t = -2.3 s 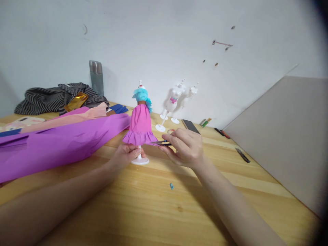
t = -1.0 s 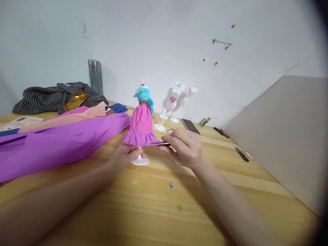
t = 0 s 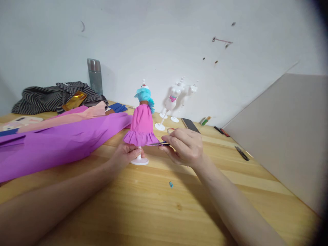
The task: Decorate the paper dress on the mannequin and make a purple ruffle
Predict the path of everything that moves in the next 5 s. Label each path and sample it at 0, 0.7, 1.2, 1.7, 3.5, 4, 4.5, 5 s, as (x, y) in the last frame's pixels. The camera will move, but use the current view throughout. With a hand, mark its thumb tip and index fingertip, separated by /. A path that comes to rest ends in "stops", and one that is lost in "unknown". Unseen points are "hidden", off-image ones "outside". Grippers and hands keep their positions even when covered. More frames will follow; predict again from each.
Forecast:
small dark thread snips: (162, 143) (161, 144) (162, 143) (162, 144) (157, 157) (161, 158) (172, 150) (166, 143)
right hand: (160, 144)/(164, 142) (159, 146)/(162, 142) (159, 145)/(163, 142) (159, 145)/(163, 142) (156, 158)/(161, 155) (160, 160)/(161, 154) (169, 153)/(170, 146) (163, 145)/(168, 141)

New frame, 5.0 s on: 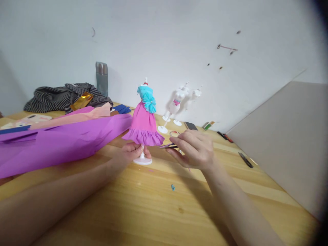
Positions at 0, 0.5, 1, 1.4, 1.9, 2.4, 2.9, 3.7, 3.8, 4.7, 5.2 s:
mini mannequin with pink and teal paper dress: (144, 121) (147, 122) (148, 123) (148, 123) stops

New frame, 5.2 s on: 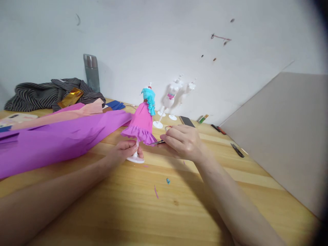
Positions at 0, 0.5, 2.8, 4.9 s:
mini mannequin with pink and teal paper dress: (142, 120) (143, 120) hidden (150, 119)
small dark thread snips: (160, 142) (161, 142) (190, 119) (177, 70)
right hand: (164, 137)/(166, 143) (163, 138)/(166, 143) (181, 121)/(181, 121) (164, 71)/(162, 77)

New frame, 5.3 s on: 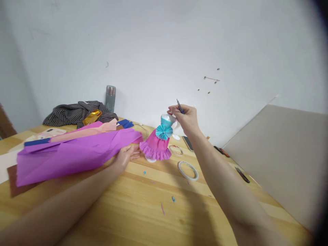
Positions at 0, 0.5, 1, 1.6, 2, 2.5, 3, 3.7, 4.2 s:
small dark thread snips: (180, 107) (188, 110) (187, 159) (167, 181) (180, 224) outside (201, 200) (149, 191) (148, 192)
left hand: (137, 144)/(141, 146) (135, 141)/(141, 152) (141, 147)/(136, 160) (139, 145)/(136, 159) (139, 146)/(136, 159) (138, 146)/(136, 159) (141, 148)/(138, 160) (142, 152)/(141, 164) unknown
right hand: (171, 108)/(169, 111) (179, 108)/(175, 109) (177, 157)/(175, 164) (159, 181)/(157, 186) (172, 209)/(163, 208) (152, 230)/(142, 218) (195, 192)/(192, 191) (148, 188)/(141, 186) (149, 189)/(142, 187)

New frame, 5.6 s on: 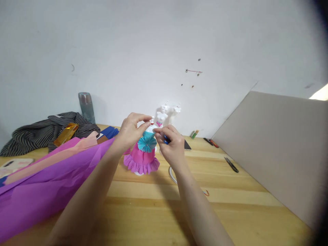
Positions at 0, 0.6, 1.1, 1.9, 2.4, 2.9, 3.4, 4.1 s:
small dark thread snips: (166, 139) (170, 132) (164, 142) (162, 142) (164, 141) (164, 142) (162, 142) (160, 143)
right hand: (157, 134)/(153, 133) (166, 137)/(162, 134) (158, 145)/(153, 141) (157, 146)/(152, 141) (158, 145)/(154, 139) (159, 146)/(155, 141) (156, 147)/(152, 143) (155, 148)/(151, 144)

